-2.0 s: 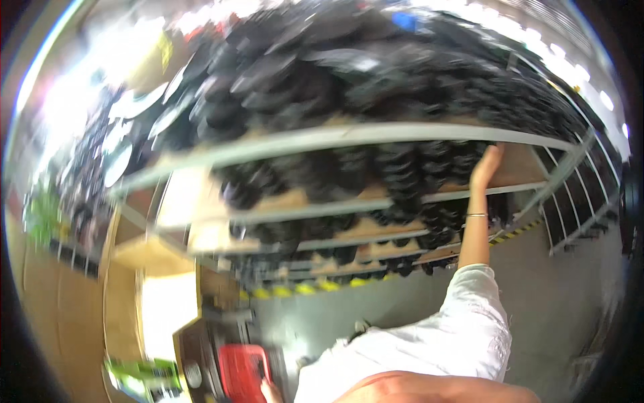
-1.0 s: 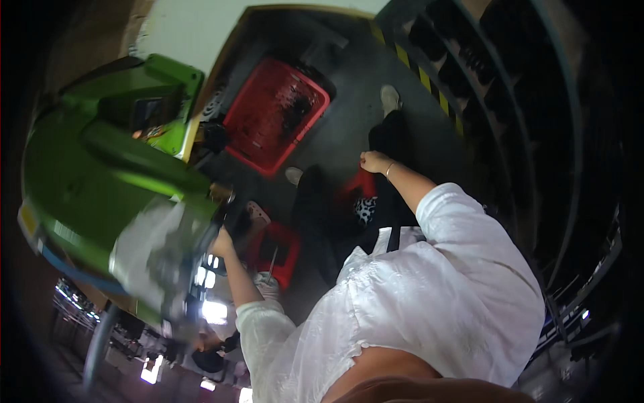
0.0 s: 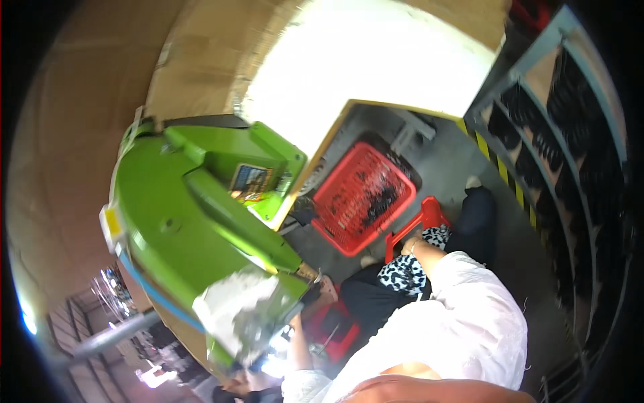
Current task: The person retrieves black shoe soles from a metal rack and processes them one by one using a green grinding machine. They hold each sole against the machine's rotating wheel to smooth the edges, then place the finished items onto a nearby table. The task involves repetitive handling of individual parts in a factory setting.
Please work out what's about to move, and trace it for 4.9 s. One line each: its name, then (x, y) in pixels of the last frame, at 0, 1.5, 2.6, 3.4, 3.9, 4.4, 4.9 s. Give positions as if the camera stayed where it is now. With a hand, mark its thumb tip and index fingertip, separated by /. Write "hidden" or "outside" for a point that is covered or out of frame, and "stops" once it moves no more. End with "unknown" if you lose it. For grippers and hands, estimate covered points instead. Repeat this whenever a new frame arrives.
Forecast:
red plastic stool with leopard-print cushion: (415, 252) (383, 271) stops
black shoe sole: hidden (295, 306) (393, 283) (359, 287) (362, 304) (398, 259) (360, 291)
left hand: (299, 298)/(275, 293) (331, 309)/(324, 305) (372, 288)/(363, 279) (333, 298)/(343, 288) (369, 289)/(366, 281) (358, 270)/(370, 261) (333, 312)/(332, 296)
right hand: (400, 251)/(405, 242) (369, 255)/(363, 248) (384, 197)/(371, 180) (389, 176)/(371, 174) (348, 280)/(336, 265) (429, 265)/(410, 250) (412, 197)/(385, 188)

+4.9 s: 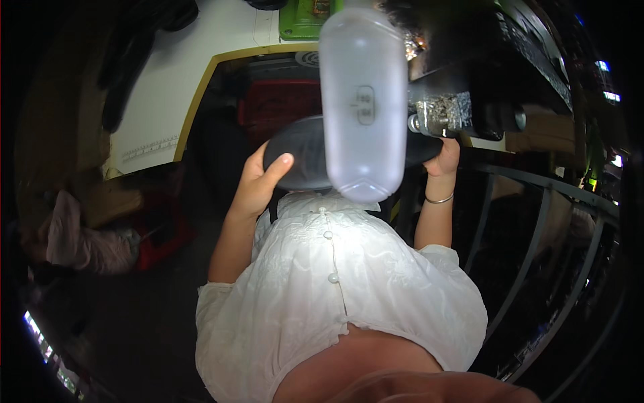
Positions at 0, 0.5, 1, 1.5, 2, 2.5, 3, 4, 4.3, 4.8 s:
black shoe sole: (347, 153) (317, 162) (417, 123) hidden hidden hidden hidden hidden hidden hidden
black shoe sole: (123, 89) (123, 89) (123, 89) (146, 80) (380, 141) (367, 149) (349, 157) (366, 165) (354, 168) (357, 161)
left hand: (287, 154)/(292, 140) (278, 177)/(283, 169) (237, 98)/(224, 85) (159, 109)/(146, 109) (338, 162)/(336, 142) (280, 138)/(276, 128) (329, 178)/(327, 167) (259, 160)/(267, 153) (280, 176)/(282, 174) (355, 142)/(350, 138)
right hand: (438, 133)/(427, 111) (360, 134)/(353, 110) (482, 111)/(487, 101) (445, 108)/(455, 101) (462, 116)/(460, 98) (428, 133)/(430, 113) (363, 129)/(370, 95) (413, 129)/(403, 109) (355, 137)/(342, 114) (359, 169)/(347, 139)

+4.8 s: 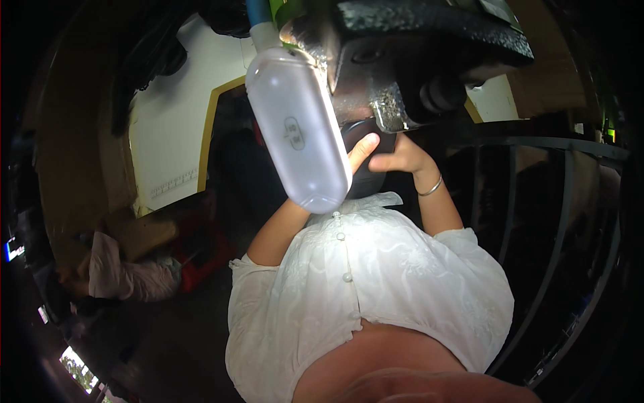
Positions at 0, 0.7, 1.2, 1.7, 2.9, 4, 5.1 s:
black shoe sole: (366, 161) (374, 143) (456, 56) hidden hidden hidden hidden
black shoe sole: hidden hidden hidden (163, 59) (283, 141) (389, 142) (368, 169)
left hand: (360, 144)/(356, 140) (311, 154)/(321, 146) (343, 165)/(341, 142) (188, 78)/(162, 64) (339, 174)/(326, 158) (360, 124)/(359, 131) (371, 157)/(360, 150)
right hand: (368, 169)/(353, 142) (430, 76)/(420, 67) (407, 88)/(447, 69) (446, 85)/(457, 74) (314, 133)/(304, 130) (442, 98)/(434, 91) (398, 102)/(388, 90)

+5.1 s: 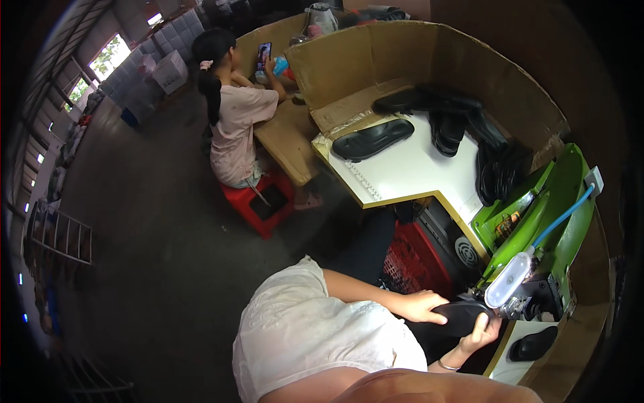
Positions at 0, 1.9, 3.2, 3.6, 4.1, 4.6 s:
black shoe sole: (455, 321) (437, 298) hidden hidden hidden hidden
black shoe sole: (372, 140) (372, 140) (372, 140) (402, 180) (408, 284) (430, 320)
left hand: (442, 322)/(440, 313) (403, 268)/(408, 266) (381, 161)/(378, 140) (386, 220)/(383, 203) (422, 262)/(421, 245) (456, 303)/(452, 306)
right hand: (486, 316)/(488, 307) (479, 324)/(487, 311) (506, 347)/(511, 344) (455, 306)/(451, 302) (407, 316)/(407, 312) (405, 345)/(410, 336)

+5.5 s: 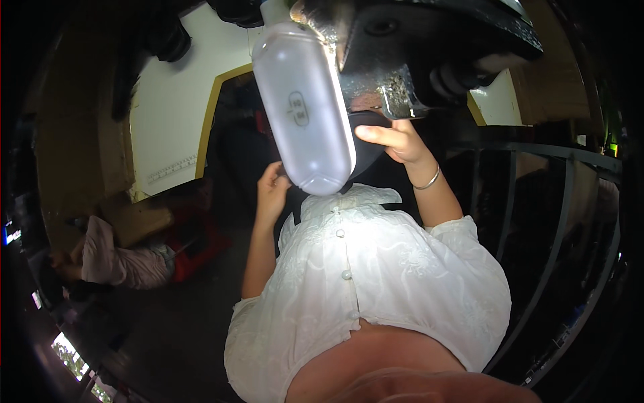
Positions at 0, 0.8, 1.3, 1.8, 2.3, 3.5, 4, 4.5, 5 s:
black shoe sole: (358, 146) (388, 155) (358, 140) (353, 145) (490, 55) stops
black shoe sole: hidden hidden hidden hidden (173, 25) (118, 125) (91, 208) (329, 172) (383, 144)
left hand: (288, 174)/(290, 164) (340, 133)/(350, 129) (280, 155)/(278, 140) (279, 165)/(281, 156) (365, 176)/(363, 164) (174, 125)/(144, 120) (154, 148)/(135, 156) (330, 143)/(322, 123) (369, 116)/(365, 130)
right hand: (364, 129)/(351, 111) (427, 164)/(421, 146) (444, 91)/(418, 75) (371, 122)/(349, 107) (417, 78)/(412, 63) (419, 80)/(423, 69) (390, 71)/(392, 59) (358, 156)/(356, 119) (411, 162)/(409, 141)

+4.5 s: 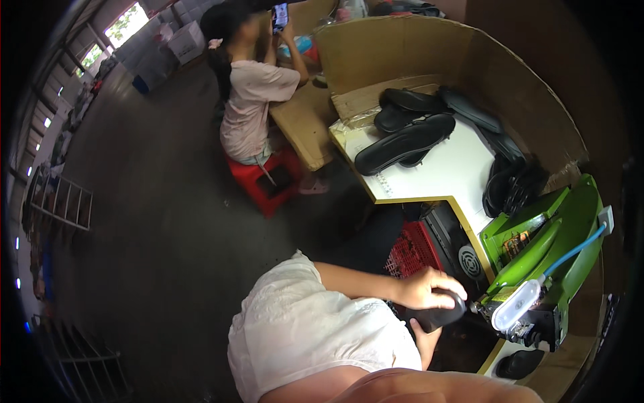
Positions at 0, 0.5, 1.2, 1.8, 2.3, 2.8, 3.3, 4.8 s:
black shoe sole: (435, 311) (444, 333) (441, 296) (463, 334) (455, 336) (453, 307) (447, 323) hidden
black shoe sole: (404, 144) (404, 144) (404, 144) (404, 144) (404, 144) (404, 144) (404, 144) (433, 321)
left hand: (452, 304)/(463, 295) (466, 317)/(453, 318) (412, 259)/(416, 255) (454, 323)/(452, 319) (435, 298)/(440, 298) (396, 255)/(402, 252) (388, 300)/(394, 292) (429, 294)/(438, 276)
right hand: (417, 320)/(440, 306) (415, 357)/(428, 348) (470, 344)/(474, 323) (458, 325)/(470, 310) (461, 372)/(465, 361) (463, 328)/(470, 307) (478, 315)/(482, 307) (441, 346)/(447, 337)

